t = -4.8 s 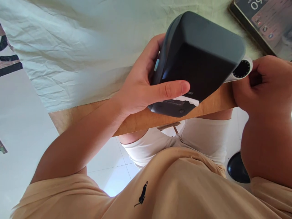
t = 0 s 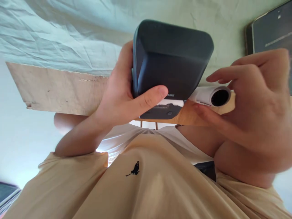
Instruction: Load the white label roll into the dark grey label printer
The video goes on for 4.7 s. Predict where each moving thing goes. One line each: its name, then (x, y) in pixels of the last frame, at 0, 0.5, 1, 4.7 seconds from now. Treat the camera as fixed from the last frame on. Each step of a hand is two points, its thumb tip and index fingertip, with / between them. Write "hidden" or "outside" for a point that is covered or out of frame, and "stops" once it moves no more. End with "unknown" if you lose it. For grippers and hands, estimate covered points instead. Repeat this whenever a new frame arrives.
dark grey label printer: (170, 67) (169, 72) (166, 79) (155, 86)
white label roll with loose end: (211, 96) (241, 41) (267, 40) (267, 40)
left hand: (161, 106)/(157, 45) (157, 104)/(160, 49) (138, 66)/(141, 17) (111, 93)/(142, 75)
right hand: (198, 105)/(203, 82) (212, 66)/(237, 17) (190, 92)/(202, 104) (225, 69)/(246, 4)

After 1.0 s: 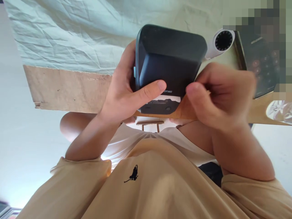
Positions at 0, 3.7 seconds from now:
dark grey label printer: (168, 68) (160, 71)
left hand: (147, 50)/(146, 21) (125, 72)/(148, 66)
right hand: (189, 77)/(202, 93) (219, 63)/(227, 10)

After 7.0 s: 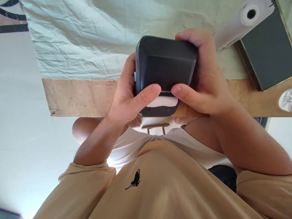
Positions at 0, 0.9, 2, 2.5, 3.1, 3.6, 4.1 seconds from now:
dark grey label printer: (164, 73) (165, 68) (161, 70) (166, 66) (169, 74) (166, 71) (164, 68)
white label roll with black core: (163, 101) (160, 99) (154, 98) (161, 92) (168, 86) (188, 70) (215, 48)
right hand: (169, 91)/(169, 48) (170, 92)/(171, 31) (166, 97)/(166, 38) unknown

